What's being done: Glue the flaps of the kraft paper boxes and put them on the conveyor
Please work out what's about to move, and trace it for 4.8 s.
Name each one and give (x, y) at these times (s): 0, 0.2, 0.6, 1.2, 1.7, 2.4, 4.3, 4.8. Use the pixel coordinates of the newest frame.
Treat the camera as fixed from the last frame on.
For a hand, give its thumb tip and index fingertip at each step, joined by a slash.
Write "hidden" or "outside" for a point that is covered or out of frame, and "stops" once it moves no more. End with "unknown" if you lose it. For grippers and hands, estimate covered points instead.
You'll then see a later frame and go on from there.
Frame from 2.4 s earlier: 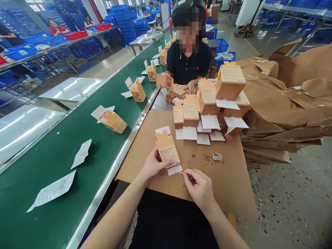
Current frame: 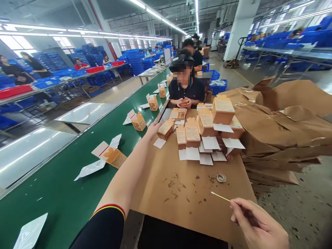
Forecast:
cotton swab: (221, 197) (230, 197) (228, 179) (190, 197) (202, 200) (212, 204) (243, 198) (225, 179)
kraft paper box: (166, 129) (166, 130) (148, 163) (172, 171) (177, 184) (147, 175) (136, 126) (136, 126)
kraft paper box: hidden hidden hidden (167, 132) (167, 132) (167, 132) (157, 133) (176, 172)
left hand: (163, 125)/(160, 125) (168, 130)/(163, 129) (151, 163)/(147, 157) (175, 176)/(166, 167) (183, 196)/(171, 180) (158, 184)/(150, 177) (159, 136)/(157, 136) (181, 182)/(172, 169)
right hand: (233, 203)/(231, 207) (243, 202)/(238, 206) (233, 179)/(229, 185) (191, 195)/(188, 203) (210, 201)/(207, 209) (221, 205)/(219, 212) (256, 205)/(251, 210) (232, 181)/(229, 187)

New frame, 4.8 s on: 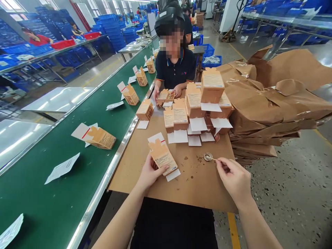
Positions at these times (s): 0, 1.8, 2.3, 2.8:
cotton swab: (212, 158) (196, 176) (209, 172) (222, 167)
kraft paper box: (163, 156) (75, 162) (84, 149) (84, 149)
left hand: (169, 164)/(161, 153) (94, 167)/(71, 169) (139, 107)/(135, 105) unknown
right hand: (218, 160)/(215, 165) (204, 178)/(205, 184) unknown

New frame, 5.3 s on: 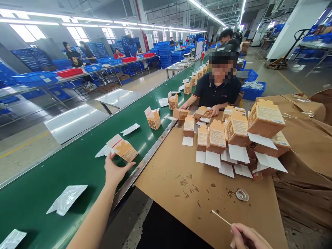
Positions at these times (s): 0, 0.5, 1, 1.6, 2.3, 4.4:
cotton swab: hidden hidden (269, 217) (251, 199) (205, 197) (262, 218)
kraft paper box: (124, 149) (132, 140) stops
kraft paper box: (181, 114) (181, 114) (163, 125) (191, 170) (189, 172) (139, 140)

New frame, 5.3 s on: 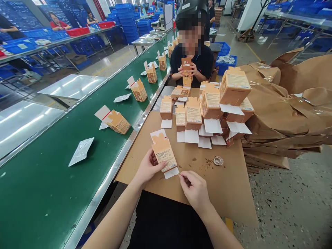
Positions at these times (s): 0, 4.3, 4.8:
kraft paper box: (164, 152) (109, 89) (109, 89)
left hand: (168, 162)/(162, 152) (140, 96)/(136, 94) (153, 124)/(144, 122)

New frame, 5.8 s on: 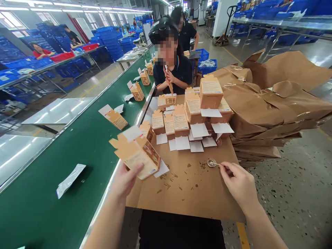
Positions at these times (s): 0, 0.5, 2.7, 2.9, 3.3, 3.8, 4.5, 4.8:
cotton swab: (216, 164) (177, 177) (200, 180) (204, 180) (210, 174) (220, 165) (167, 179) (167, 175)
kraft paper box: (137, 155) (156, 162) hidden hidden (86, 162) stops
kraft paper box: (146, 130) (146, 130) (146, 130) (146, 130) (146, 130) (138, 144) (148, 158) (150, 159)
left hand: (141, 162)/(141, 150) (165, 167)/(156, 158) unknown
right hand: (222, 163)/(220, 167) (181, 177)/(178, 184) (206, 180)/(210, 184) (208, 181)/(212, 184) unknown

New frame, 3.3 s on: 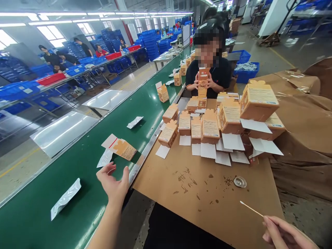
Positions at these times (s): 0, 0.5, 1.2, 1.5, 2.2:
cotton swab: (238, 195) (254, 189) (187, 183) (187, 178) (209, 193)
kraft paper box: (168, 133) (163, 140) (170, 155) (172, 157) (174, 168)
left hand: (129, 163)/(112, 158) (164, 145)/(161, 143) (177, 168)/(169, 155) (178, 171)/(172, 158) (181, 180)/(174, 165)

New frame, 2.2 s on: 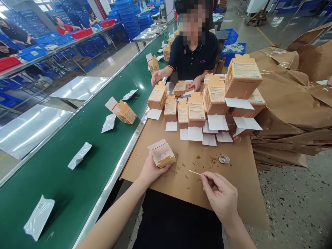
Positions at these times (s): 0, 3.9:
kraft paper box: (163, 155) (110, 121)
kraft paper box: (157, 95) (156, 110)
left hand: (170, 165)/(163, 153) (154, 105)/(152, 108)

